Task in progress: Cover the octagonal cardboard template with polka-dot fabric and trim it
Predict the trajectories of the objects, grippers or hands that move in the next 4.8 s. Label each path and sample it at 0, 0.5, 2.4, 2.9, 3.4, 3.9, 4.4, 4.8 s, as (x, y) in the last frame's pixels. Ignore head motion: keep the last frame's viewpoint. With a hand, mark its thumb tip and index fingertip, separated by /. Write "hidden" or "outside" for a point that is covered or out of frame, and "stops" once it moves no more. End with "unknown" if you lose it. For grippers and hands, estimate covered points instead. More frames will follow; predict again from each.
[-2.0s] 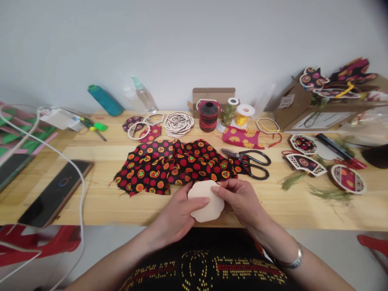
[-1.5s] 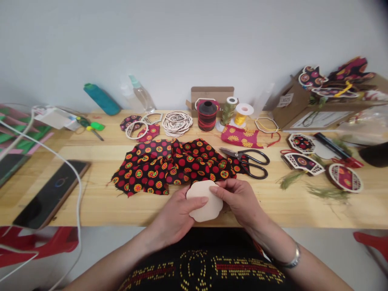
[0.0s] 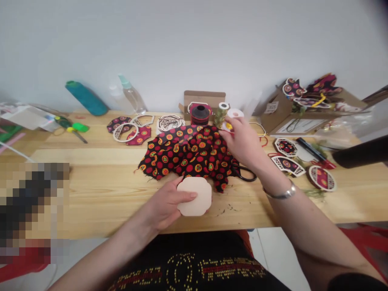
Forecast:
octagonal cardboard template with fabric backing: (195, 196) (197, 199) (203, 204) (203, 204) (203, 205) (202, 209) (204, 210) (203, 212)
black polka-dot fabric: (190, 154) (195, 160) stops
black scissors: (241, 171) (243, 163) (249, 200) (248, 201) stops
left hand: (203, 194)/(202, 182) (205, 196)/(205, 186) (211, 202)/(206, 187) (211, 202)/(204, 184) (210, 206)/(209, 188) (209, 211)/(210, 192) stops
right hand: (223, 130)/(223, 124) (249, 168)/(239, 161) (247, 209)/(241, 215) (242, 209)/(241, 216) (241, 212)/(245, 218) (241, 217)/(247, 218) (245, 217)/(245, 219) (239, 221)/(247, 220)

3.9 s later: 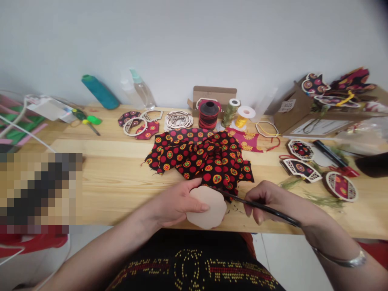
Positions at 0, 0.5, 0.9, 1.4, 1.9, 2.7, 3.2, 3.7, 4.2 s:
octagonal cardboard template with fabric backing: (206, 208) (207, 209) (207, 211) (206, 213) (205, 214) (205, 216) (205, 217) (204, 220) (202, 222)
black scissors: (255, 205) (254, 205) (253, 206) (252, 206) (252, 206) (250, 207) (250, 207) (250, 207) (246, 207)
left hand: (213, 210)/(215, 191) (214, 212)/(216, 192) (212, 213)/(214, 194) (212, 215)/(215, 195) (211, 216)/(215, 196) (213, 219)/(216, 198) (212, 221)/(219, 196) (212, 224)/(220, 199) (210, 226)/(220, 200)
right hand: (246, 220)/(253, 221) (251, 221)/(250, 223) (245, 224)/(253, 224) (249, 225)/(250, 221) (245, 224)/(255, 222) (249, 227)/(249, 221) (244, 225)/(256, 220) (247, 231)/(253, 220) (243, 224)/(255, 222)

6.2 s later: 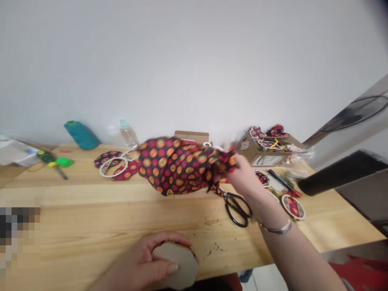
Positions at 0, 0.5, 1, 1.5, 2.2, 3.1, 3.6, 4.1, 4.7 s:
octagonal cardboard template with fabric backing: (176, 264) (178, 231) (191, 212) (191, 204) (179, 189) (179, 190) (183, 192) (190, 200) (194, 210)
black polka-dot fabric: (183, 166) (273, 116) (264, 127) stops
black scissors: (234, 206) (234, 206) (234, 206) (226, 196) (223, 206) (213, 216) stops
magenta fabric with yellow motifs: (217, 176) (217, 176) (217, 176) (217, 176) (217, 176) (291, 111) (283, 133) stops
left hand: (178, 264)/(186, 243) (185, 226)/(186, 214) (196, 207)/(198, 196) (193, 204)/(195, 192) (179, 189)/(179, 178) (181, 189)/(181, 178) (184, 191)/(184, 182) (191, 201)/(193, 190) (195, 211)/(194, 203)
right hand: (213, 163)/(209, 161) (266, 126)/(274, 112) (199, 204)/(200, 205) (220, 192)/(216, 191) (234, 213)/(224, 205) (290, 112)/(280, 103) (202, 187)/(201, 179) (196, 194)/(200, 196) (197, 201)/(200, 205)

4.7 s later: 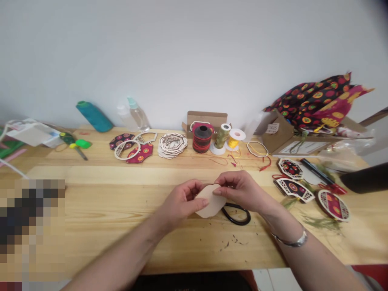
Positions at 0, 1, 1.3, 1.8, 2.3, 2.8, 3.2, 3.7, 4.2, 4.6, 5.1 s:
octagonal cardboard template with fabric backing: (210, 200) (205, 190) (206, 192) (209, 205) (205, 196) (203, 187) (205, 188) (206, 189) stops
left hand: (211, 202)/(210, 193) (206, 191)/(210, 178) (208, 193)/(209, 178) (211, 204)/(208, 190) (208, 197)/(210, 183) (206, 187)/(205, 174) (205, 189)/(204, 178) (205, 191)/(204, 178) (207, 191)/(206, 176) (207, 192)/(207, 178) (208, 194)/(210, 180)
right hand: (213, 191)/(217, 195) (213, 189)/(212, 185) (213, 186)/(216, 188) (212, 195)/(225, 201) (217, 183)/(212, 176) (216, 187)/(212, 187) (221, 186)/(215, 184) (221, 183)/(219, 187) (219, 182)/(218, 187) (218, 187)/(214, 183) (216, 191)/(215, 194)

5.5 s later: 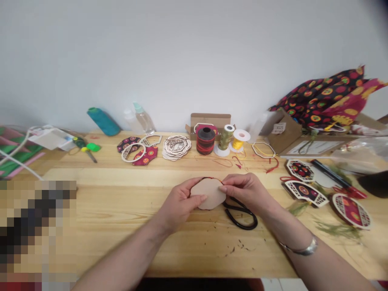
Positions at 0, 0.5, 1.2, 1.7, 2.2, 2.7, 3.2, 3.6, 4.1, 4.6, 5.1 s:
octagonal cardboard template with fabric backing: (208, 194) (211, 195) (212, 214) (211, 230) (213, 232) (214, 228) (214, 221) (214, 220) (204, 196) (198, 189) (207, 201)
black scissors: (236, 211) (236, 211) (236, 211) (236, 211) (236, 211) (236, 211) (236, 211) (236, 211) (234, 205) (246, 197) (249, 214)
left hand: (210, 196)/(213, 179) (208, 196)/(215, 179) (214, 204)/(209, 198) (216, 229)/(218, 213) (217, 239)/(223, 232) (218, 233)/(222, 225) (221, 225)/(222, 216) (221, 223)/(225, 211) (208, 197)/(212, 183) (202, 190)/(202, 174) (210, 204)/(214, 192)
right hand: (218, 188)/(220, 192) (218, 186)/(219, 189) (218, 201)/(225, 209) (217, 215)/(221, 226) (215, 213)/(214, 219) (214, 209)/(214, 212) (214, 204)/(216, 206) (212, 195)/(213, 196) (254, 214)/(238, 204) (252, 212)/(246, 205) (237, 229)/(248, 218)

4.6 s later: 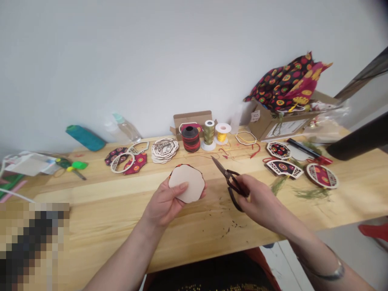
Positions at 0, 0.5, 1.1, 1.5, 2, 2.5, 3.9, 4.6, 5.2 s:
octagonal cardboard template with fabric backing: (187, 184) (195, 192) (198, 196) (197, 195) (198, 196) (201, 199) (205, 207) stops
black scissors: (232, 183) (235, 195) (231, 199) (230, 198) (235, 198) (243, 201) (252, 206) (248, 205) (247, 207)
left hand: (190, 184)/(189, 170) (198, 194)/(201, 183) (202, 198)/(206, 186) (201, 198)/(205, 185) (201, 200)/(207, 188) (204, 203)/(211, 189) (209, 211)/(217, 199) (209, 212)/(218, 200) (210, 214)/(221, 199)
right hand: (239, 195)/(234, 190) (227, 211)/(235, 200) (226, 210)/(234, 210) (229, 207)/(239, 208) (237, 207)/(239, 213) (240, 214)/(251, 211) (254, 217)/(259, 220) (252, 214)/(254, 222) (250, 218)/(253, 220)

